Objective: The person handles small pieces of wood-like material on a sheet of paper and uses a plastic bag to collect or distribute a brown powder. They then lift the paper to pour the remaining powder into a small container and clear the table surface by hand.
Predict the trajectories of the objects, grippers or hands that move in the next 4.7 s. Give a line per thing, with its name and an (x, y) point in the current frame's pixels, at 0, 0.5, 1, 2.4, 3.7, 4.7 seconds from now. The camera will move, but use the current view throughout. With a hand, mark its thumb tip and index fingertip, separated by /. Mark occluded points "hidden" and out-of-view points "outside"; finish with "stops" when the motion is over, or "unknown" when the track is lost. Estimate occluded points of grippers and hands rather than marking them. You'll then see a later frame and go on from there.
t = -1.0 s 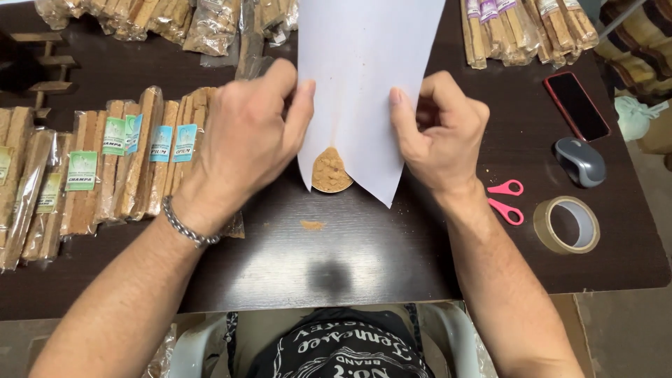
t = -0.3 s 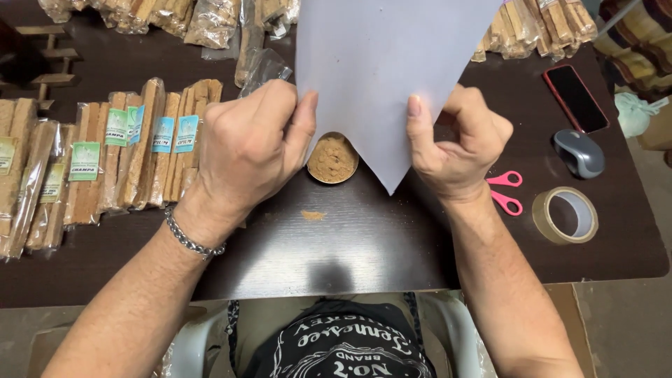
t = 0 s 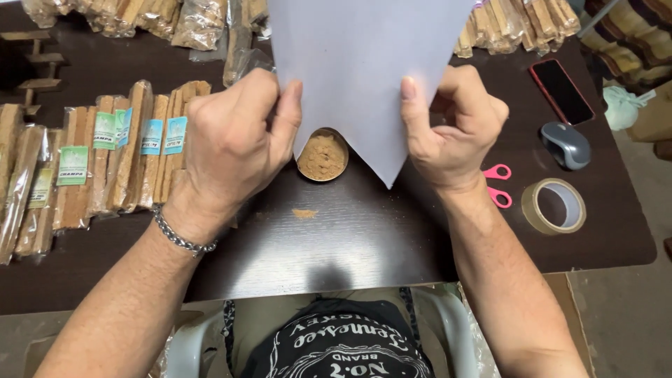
white sheet of paper: (362, 58) (413, 52) (477, 36) (437, 36) stops
pink-handled scissors: (490, 184) (490, 184) (490, 184) (480, 184) (513, 111) (513, 111)
left hand: (294, 83)/(268, 116) outside/(309, 29) (361, 183)/(343, 89) (319, 245)/(267, 180) (404, 260)/(349, 178) (402, 151)/(407, 116)
right hand: (408, 83)/(425, 103) outside/(538, 28) (522, 50)/(528, 56) (487, 196)/(484, 179) (468, 152)/(484, 121) (450, 127)/(429, 104)

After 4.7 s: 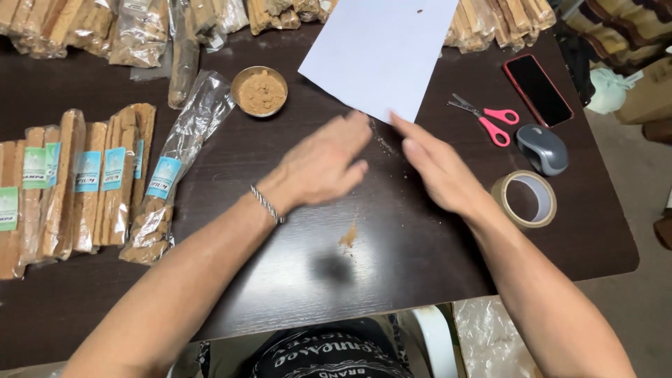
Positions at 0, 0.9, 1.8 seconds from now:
left hand: (368, 167)/(372, 128) (401, 179)/(415, 134) (391, 143)/(383, 102)
right hand: (412, 144)/(392, 117) (470, 243)/(502, 196) (434, 226)/(458, 179)

